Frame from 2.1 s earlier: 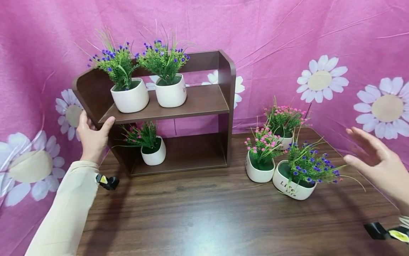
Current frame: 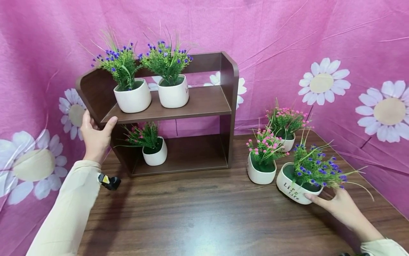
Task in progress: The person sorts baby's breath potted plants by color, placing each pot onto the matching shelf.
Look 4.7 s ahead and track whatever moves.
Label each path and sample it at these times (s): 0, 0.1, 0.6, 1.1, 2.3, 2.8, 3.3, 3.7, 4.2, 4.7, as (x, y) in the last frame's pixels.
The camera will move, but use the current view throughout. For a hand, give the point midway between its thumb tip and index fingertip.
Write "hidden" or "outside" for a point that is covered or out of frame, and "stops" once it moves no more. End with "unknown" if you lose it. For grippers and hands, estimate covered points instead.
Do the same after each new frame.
white pot with purple flowers: (305, 176) (308, 175) (319, 148) (289, 118) (213, 84) (211, 84) (210, 81) (211, 81) (210, 78) (209, 76)
right hand: (319, 182) (323, 181) (327, 161) (293, 134) (221, 94) (219, 93) (214, 103) (205, 112) (204, 109) (203, 109)

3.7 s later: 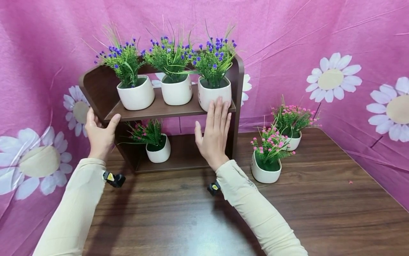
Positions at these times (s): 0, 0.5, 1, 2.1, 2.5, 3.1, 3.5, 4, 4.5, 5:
right hand: (208, 110) (208, 107) (207, 107) (210, 107) (228, 110) (280, 126) (295, 144) (284, 164) (276, 166) (276, 166)

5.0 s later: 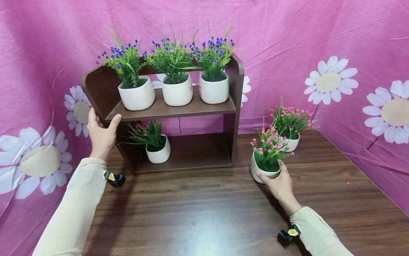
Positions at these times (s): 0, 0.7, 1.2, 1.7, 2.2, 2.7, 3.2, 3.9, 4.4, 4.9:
white pot with pink flowers: (267, 158) (264, 164) (243, 173) (215, 168) (199, 152) (191, 140) (189, 139) (185, 139) stops
right hand: (275, 167) (273, 175) (251, 183) (225, 178) (205, 161) (195, 146) (192, 144) (194, 147) stops

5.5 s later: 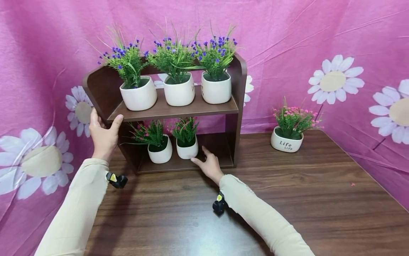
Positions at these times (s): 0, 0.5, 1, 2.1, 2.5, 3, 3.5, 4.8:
white pot with pink flowers: (289, 130) (289, 130) (289, 130) (289, 130) (289, 130) (289, 130) (289, 131) (287, 138)
right hand: (201, 153) (212, 163) (238, 181) (310, 145) (311, 140) (306, 137) (302, 137) (296, 144)

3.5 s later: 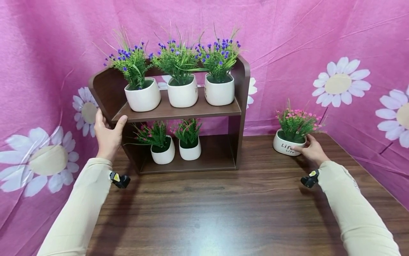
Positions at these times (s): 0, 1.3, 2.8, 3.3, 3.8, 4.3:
white pot with pink flowers: (292, 133) (290, 141) (239, 163) (222, 160) (218, 153) (217, 150)
right hand: (306, 140) (299, 147) (246, 173) (230, 169) (223, 163) (224, 162)

